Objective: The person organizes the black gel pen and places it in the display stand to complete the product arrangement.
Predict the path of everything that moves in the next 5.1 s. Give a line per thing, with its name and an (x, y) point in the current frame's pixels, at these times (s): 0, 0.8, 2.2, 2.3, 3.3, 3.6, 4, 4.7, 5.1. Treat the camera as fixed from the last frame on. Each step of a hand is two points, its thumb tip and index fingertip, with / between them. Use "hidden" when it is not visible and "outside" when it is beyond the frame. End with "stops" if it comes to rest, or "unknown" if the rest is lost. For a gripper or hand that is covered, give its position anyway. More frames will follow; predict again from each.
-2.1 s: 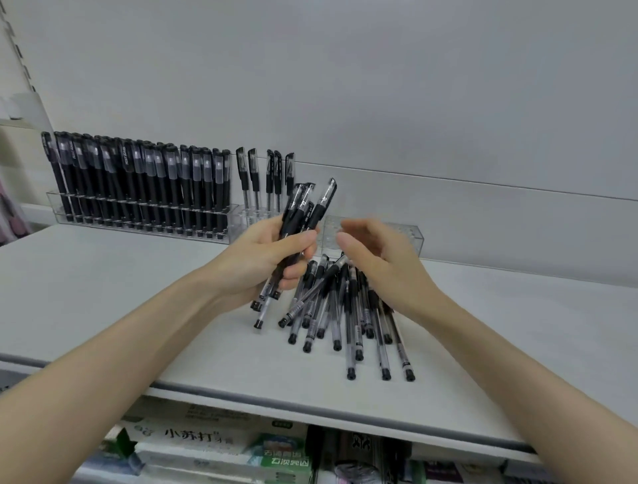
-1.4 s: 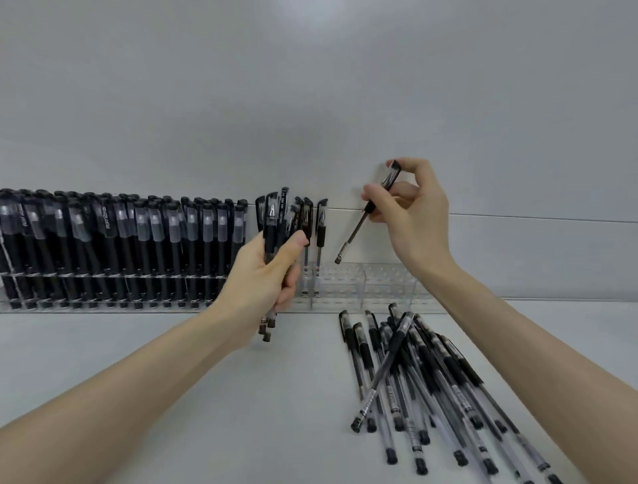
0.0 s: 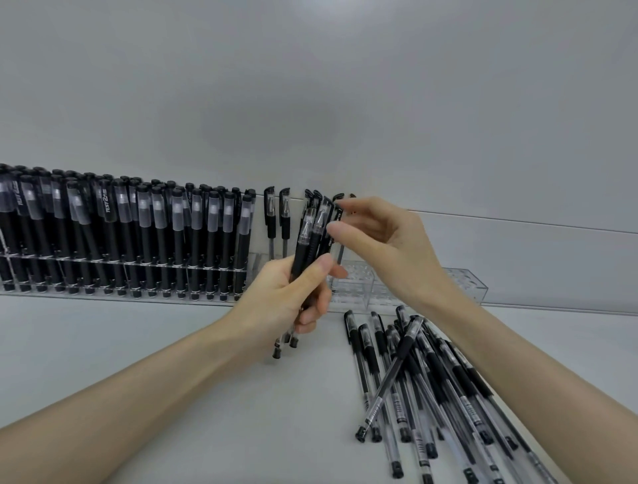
black gel pen: (317, 254) (365, 222) hidden hidden (356, 246) stops
black gel pen: hidden hidden (329, 261) (335, 259) (368, 247) stops
black gel pen: (299, 271) (282, 265) (309, 286) (307, 287) (310, 261) (338, 278) (408, 221) (387, 239) (382, 248)
left hand: (332, 255)/(347, 275) (304, 244)/(303, 262) (340, 267)/(351, 283) (334, 264)/(351, 280) (317, 255)/(333, 264) (346, 276)/(362, 284) (346, 295)/(347, 272) (340, 310)/(335, 278) (340, 311)/(335, 280)
right hand: (331, 226)/(331, 207) (369, 193)/(374, 173) (336, 237)/(335, 205) (346, 224)/(347, 193) (379, 209)/(386, 193) (353, 240)/(361, 213) (418, 191)/(431, 162) (394, 212)/(403, 192) (395, 219)/(392, 201)

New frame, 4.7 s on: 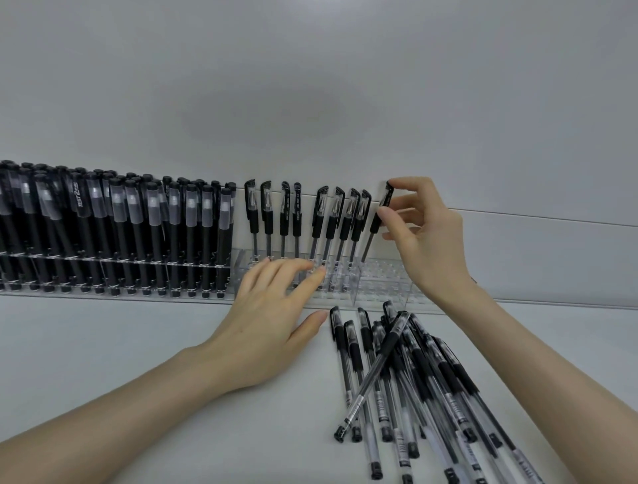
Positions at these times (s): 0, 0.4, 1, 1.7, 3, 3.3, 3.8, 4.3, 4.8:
black gel pen: hidden hidden hidden hidden (382, 329) (414, 311) (434, 201) (393, 226) (381, 244)
black gel pen: hidden hidden hidden hidden (368, 309) (397, 293) (338, 248) (334, 270) (333, 270)
left hand: (324, 307)/(321, 274) (324, 307)/(320, 276) (355, 305)/(345, 284) (395, 358)/(341, 318) (411, 302)/(417, 302) (437, 288)/(449, 303) (366, 238)/(367, 248) (360, 253)/(374, 265) (358, 257)/(371, 274)
right hand: (380, 205)/(388, 184) (382, 213)/(378, 194) (408, 260)/(403, 262) (420, 360)/(398, 320) (435, 339)/(413, 307) (440, 260)/(428, 255) (464, 164)/(472, 172) (399, 193)/(410, 181) (389, 209)/(385, 193)

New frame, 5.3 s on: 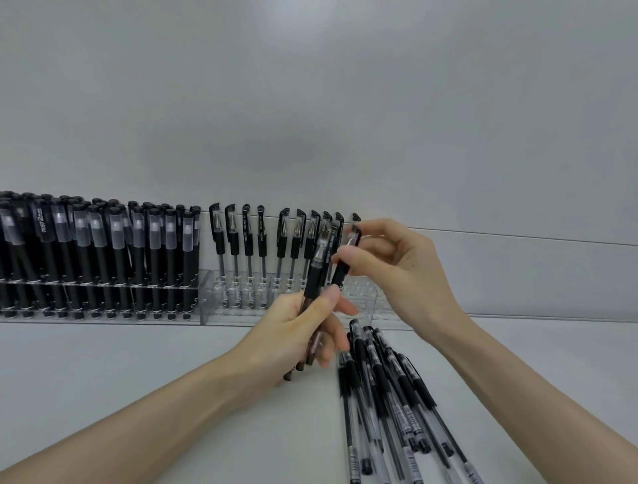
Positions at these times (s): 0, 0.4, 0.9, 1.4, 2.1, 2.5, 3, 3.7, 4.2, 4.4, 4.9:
black gel pen: (334, 289) (387, 223) (357, 263) stops
black gel pen: hidden hidden hidden (333, 294) (390, 232) (370, 264) stops
black gel pen: (309, 301) (285, 289) (284, 290) (308, 312) (292, 293) (299, 288) (329, 295) (410, 235) (382, 264) stops
left hand: (340, 287)/(359, 314) (308, 268)/(320, 289) (308, 272)/(315, 283) (344, 298)/(358, 306) (313, 267)/(313, 292) (316, 271)/(322, 288) (339, 304)/(349, 295) (336, 327)/(332, 297) (334, 326)/(329, 299) (334, 327)/(327, 300) (372, 337)/(351, 303)
right hand: (339, 246)/(345, 227) (397, 192)/(418, 172) (364, 228)/(362, 213) (340, 256)/(342, 231) (401, 202)/(415, 182) (374, 231)/(378, 214) (344, 264)/(351, 238) (424, 211)/(441, 190) (392, 239)/(391, 219) (395, 239)/(393, 217) (406, 312)/(403, 321)

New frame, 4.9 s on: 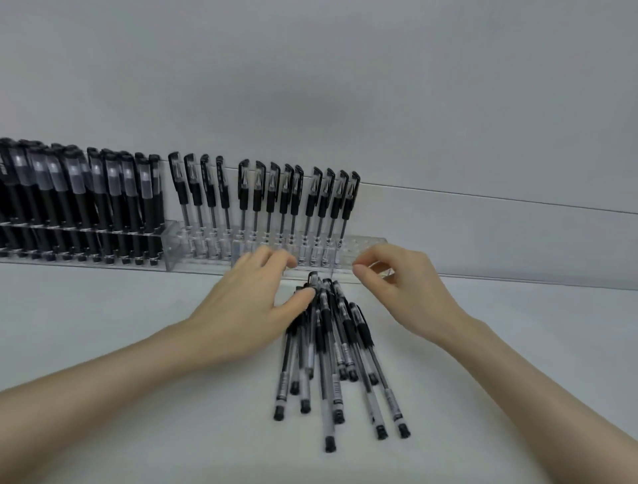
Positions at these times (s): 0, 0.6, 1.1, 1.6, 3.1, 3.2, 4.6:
black gel pen: hidden hidden (262, 343) (264, 321) (265, 241) stops
black gel pen: hidden hidden hidden (304, 337) (264, 354) stops
black gel pen: hidden (316, 367) (304, 359) stops
left hand: (316, 282)/(305, 254) (345, 329)/(302, 304) (311, 306)/(303, 333) (314, 279)/(315, 286) (289, 213)/(302, 228) (289, 215)/(304, 229) (292, 214)/(307, 231)
right hand: (357, 264)/(353, 272) (343, 307)/(340, 297) (343, 305)/(340, 295) (349, 289)/(343, 272) (369, 193)/(375, 162) (365, 192)/(373, 164) (366, 192)/(366, 171)

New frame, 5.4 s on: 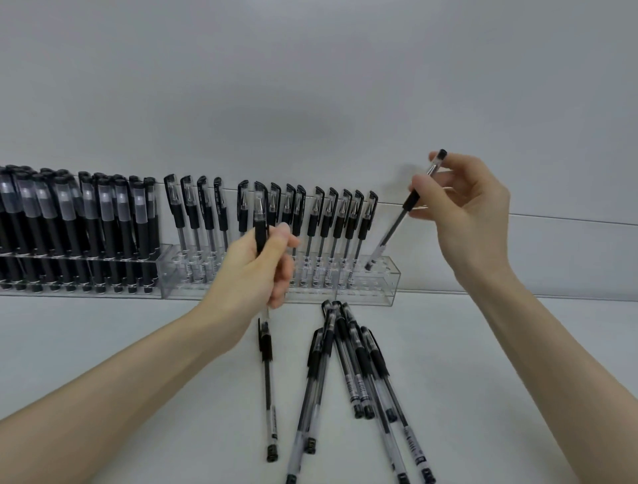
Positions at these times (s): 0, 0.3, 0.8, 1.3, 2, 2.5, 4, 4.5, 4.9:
black gel pen: (406, 210) (396, 209) (374, 232) (376, 231) (374, 237) stops
black gel pen: (262, 254) (271, 261) (282, 263) (283, 264) (317, 273) (405, 213) (385, 243) stops
black gel pen: (268, 387) (268, 387) (268, 387) (268, 387) (268, 387) (268, 387) (268, 387) (268, 387) (282, 400)
left hand: (287, 226)/(301, 245) (299, 235)/(301, 252) (300, 244)/(310, 256) (301, 246)/(312, 258) (335, 259)/(349, 281) (325, 266)/(329, 257) (327, 295)/(321, 267) (337, 346)/(299, 296) (344, 368)/(314, 323)
right hand: (416, 176)/(426, 160) (396, 180)/(420, 167) (384, 203)/(382, 182) (386, 202)/(387, 184) (328, 238)/(338, 212) (415, 183)/(443, 162) (397, 215)/(400, 191) (349, 311)/(345, 300) (343, 332)/(336, 309)

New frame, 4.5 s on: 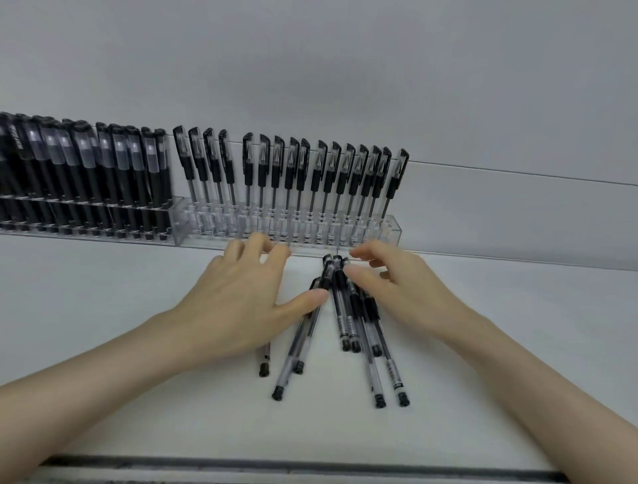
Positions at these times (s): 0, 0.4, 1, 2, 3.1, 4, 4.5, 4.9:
black gel pen: (307, 326) (304, 318) (285, 276) (156, 141) (173, 170) (160, 174) (153, 177) (153, 177)
black gel pen: (266, 351) (280, 339) (269, 276) (134, 199) (149, 203) (166, 209) (196, 133) (201, 174)
black gel pen: (303, 329) (303, 326) (274, 262) (68, 175) (89, 193) (108, 206) (85, 189) (90, 185)
left hand: (328, 287)/(298, 246) (336, 312)/(312, 272) (307, 252)/(304, 256) (112, 170)/(134, 182) (123, 190)/(145, 203) (141, 206)/(167, 223) (116, 188)/(135, 210) (114, 190)/(129, 207)
right hand: (345, 261)/(343, 253) (339, 280)/(335, 263) (332, 249)/(325, 235) (172, 101)/(185, 81) (173, 130)/(179, 118) (143, 165)/(159, 140) (192, 101)/(207, 69) (187, 137)/(192, 116)

